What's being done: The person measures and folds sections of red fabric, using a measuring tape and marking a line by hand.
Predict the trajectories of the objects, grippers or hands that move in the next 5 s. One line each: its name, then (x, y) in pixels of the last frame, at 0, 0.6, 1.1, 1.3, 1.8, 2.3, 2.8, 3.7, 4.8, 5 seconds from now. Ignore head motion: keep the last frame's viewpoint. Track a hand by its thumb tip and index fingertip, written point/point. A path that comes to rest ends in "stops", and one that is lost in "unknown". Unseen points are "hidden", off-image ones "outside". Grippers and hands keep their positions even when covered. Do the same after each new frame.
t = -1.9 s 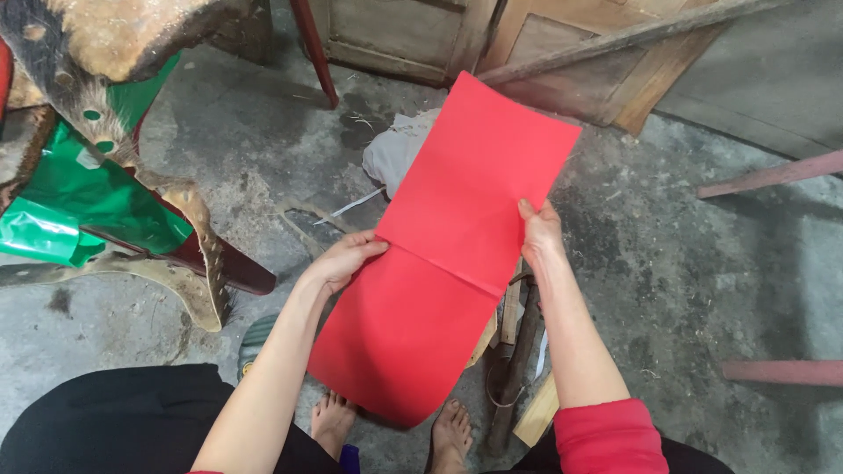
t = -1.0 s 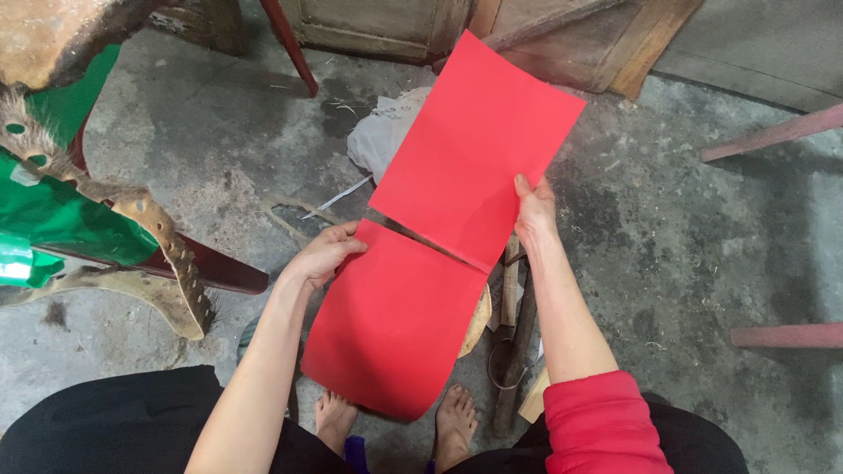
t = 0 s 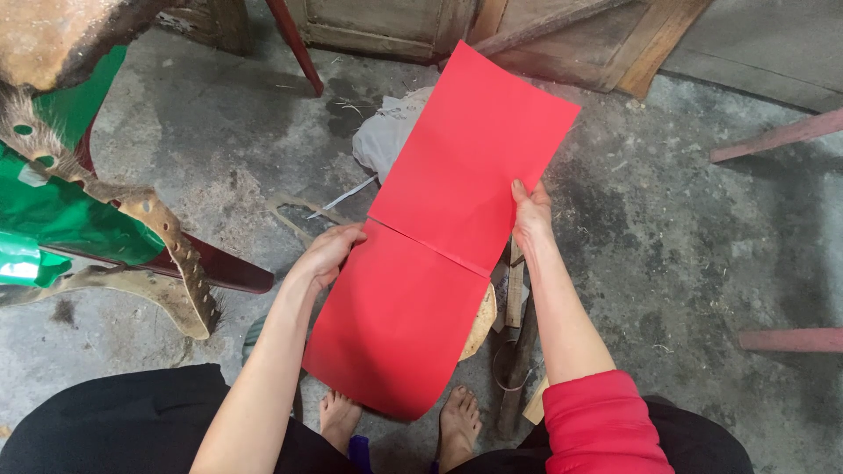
red rectangular sheet: (474, 158) (466, 162) (469, 165) (467, 164) (461, 173) (435, 209) (435, 209) (441, 213) (443, 223) (442, 228)
left hand: (366, 232)/(365, 224) (372, 231)/(370, 222) (363, 226)/(369, 232) (376, 218)/(382, 226) (373, 223)/(381, 232) (357, 237)/(367, 244) (357, 237)/(366, 245) (363, 236)/(371, 244) stops
right hand: (514, 175)/(519, 168) (509, 178)/(513, 171) (511, 179)/(515, 172) (507, 179)/(512, 170) (503, 179)/(503, 173) (495, 202)/(487, 211) (498, 271)/(491, 282) (484, 279)/(481, 284) (491, 277)/(494, 278) (487, 288)/(489, 288)

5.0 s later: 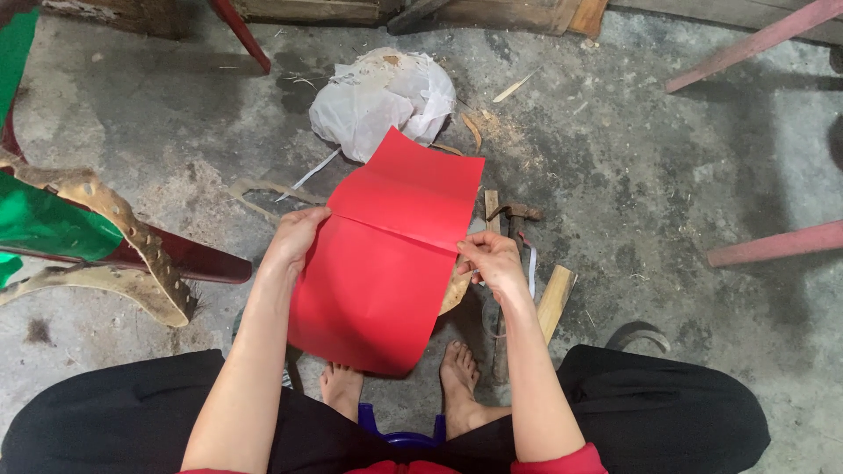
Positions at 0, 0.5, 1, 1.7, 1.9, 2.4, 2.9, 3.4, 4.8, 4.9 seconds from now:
red rectangular sheet: (407, 191) (405, 190) (404, 194) (412, 202) (413, 205) (448, 225) (461, 230) (472, 237) (475, 248) (477, 250)
red rectangular sheet: (373, 294) (372, 295) (375, 300) (376, 297) (374, 294) (353, 280) (349, 276) stops
left hand: (330, 207)/(336, 214) (332, 209)/(337, 212) (335, 219)/(335, 211) (336, 219)/(336, 212) (343, 216)/(345, 206) (368, 190)/(373, 182) (368, 195)/(374, 187) (380, 194)/(387, 186) (390, 191)/(401, 193) (391, 194)/(402, 197)
right hand: (460, 244)/(463, 244) (456, 245)/(460, 245) (460, 255)/(463, 248) (460, 261)/(460, 259) (463, 268)/(462, 263) (441, 301)/(438, 301) (429, 309)/(431, 312) (423, 318)/(424, 323) (414, 324)/(411, 327) (415, 324)/(408, 332)

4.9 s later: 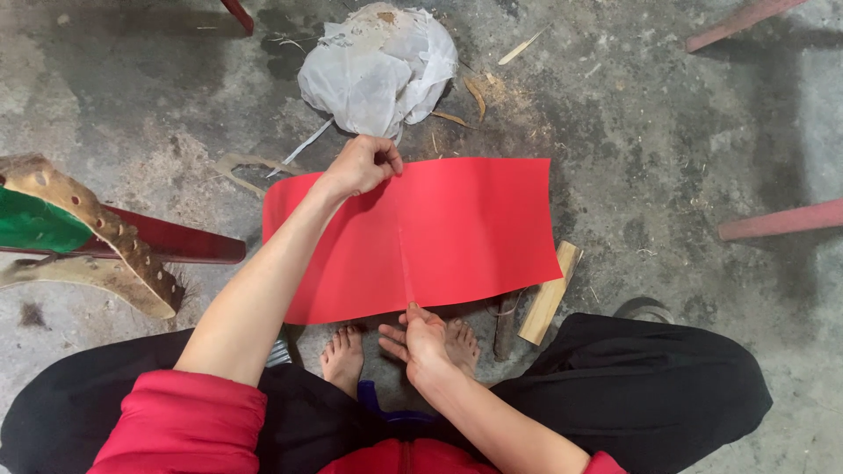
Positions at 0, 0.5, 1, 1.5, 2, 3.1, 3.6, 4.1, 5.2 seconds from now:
red rectangular sheet: (342, 253) (340, 250) (334, 244) (336, 243) (332, 243) stops
left hand: (386, 170)/(397, 174) (391, 172)/(397, 169) (407, 203)/(400, 171) (431, 233)/(399, 179) stops
right hand: (413, 306)/(406, 315) (413, 300)/(402, 312) (413, 299)/(406, 311) (412, 299)/(411, 309) (412, 306)/(413, 313) (403, 348)/(405, 301) (401, 348)/(408, 300) (402, 345)/(407, 298) (404, 351)/(409, 304)

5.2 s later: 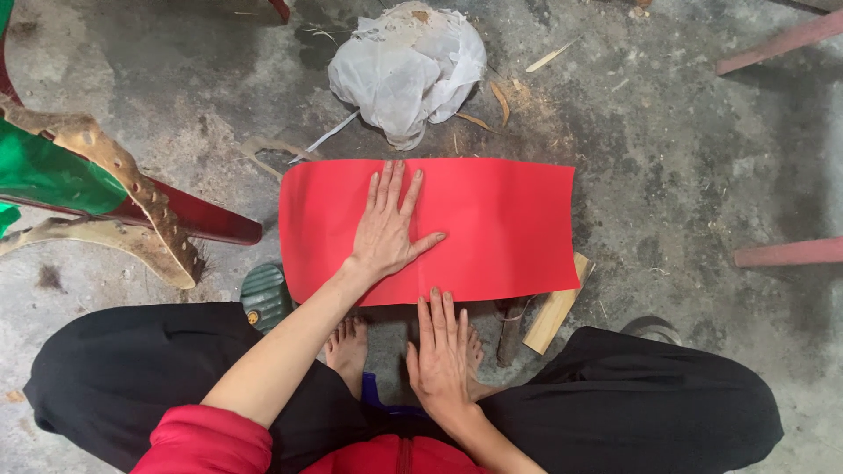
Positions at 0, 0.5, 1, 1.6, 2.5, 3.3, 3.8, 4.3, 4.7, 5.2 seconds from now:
red rectangular sheet: (498, 229) (497, 229) (497, 231) (500, 232) (499, 233) (494, 236) (471, 223) (458, 220) (463, 233) (485, 245)
red rectangular sheet: (346, 233) (346, 232) (345, 234) (350, 233) (348, 236) (333, 235) (327, 235) (324, 235) (326, 238) (337, 241)
left hand: (445, 234)/(421, 171) (445, 234)/(420, 171) (442, 227)/(420, 169) (422, 197)/(417, 171) (446, 241)/(422, 183) (442, 239)/(420, 187) (439, 241)/(414, 183) (441, 242)/(415, 183) (443, 240)/(417, 183) (446, 248)/(426, 191)
right hand: (412, 344)/(422, 298) (419, 343)/(422, 297) (422, 339)/(420, 294) (425, 340)/(420, 295) (419, 338)/(419, 297) (186, 47)/(145, 8) outside outside outside outside

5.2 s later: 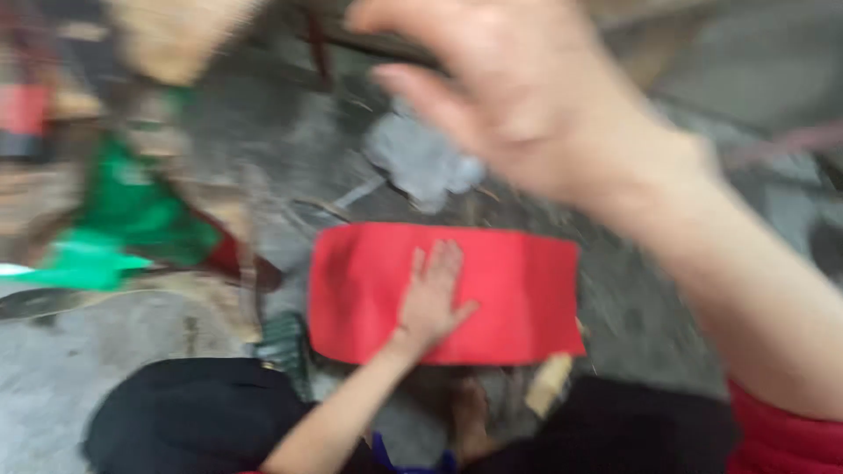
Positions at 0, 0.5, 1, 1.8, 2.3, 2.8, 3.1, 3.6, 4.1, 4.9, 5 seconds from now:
red rectangular sheet: (511, 298) (510, 268) (537, 273) (546, 288) stops
red rectangular sheet: (373, 292) (385, 277) (433, 266) (434, 276) (427, 276) (426, 277) (425, 278) stops
thin white and red tape strip: hidden hidden (560, 293) (644, 404) (674, 411) (693, 394) (698, 414) (697, 413) (742, 402) (750, 410) (759, 411)
left hand: (475, 300)/(456, 248) (466, 285)/(443, 234) (488, 291)/(462, 239) (495, 299)/(472, 244) stops
right hand: (449, 86)/(438, 36) (667, 336)/(665, 326) (560, 345)/(562, 349) (646, 408)/(658, 392) (692, 408)/(694, 389) (716, 411)/(708, 408) (710, 412)/(722, 403) (703, 421)/(754, 396) (743, 406)/(796, 377) (788, 411)/(803, 394) (791, 411)/(808, 397)

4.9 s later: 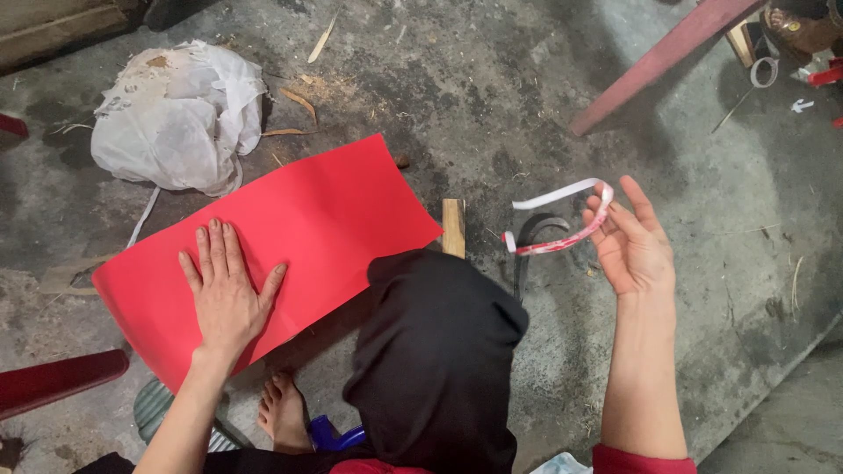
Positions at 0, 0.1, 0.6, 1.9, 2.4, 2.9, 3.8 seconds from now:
red rectangular sheet: (340, 222) (340, 222) (345, 223) (340, 221) (338, 225) (327, 229) (308, 235)
red rectangular sheet: (175, 299) (175, 299) (178, 299) (177, 292) (172, 297) (170, 310) (173, 322)
thin white and red tape strip: (586, 224) (595, 221) (644, 230) (574, 184) (554, 149) (469, 155) (258, 32)
right hand: (612, 207)/(625, 181) (617, 206)/(630, 181) (675, 245)/(647, 232) (600, 184)/(594, 183) (585, 139)/(577, 148) (484, 162)/(473, 152) (212, 32)/(204, 30)

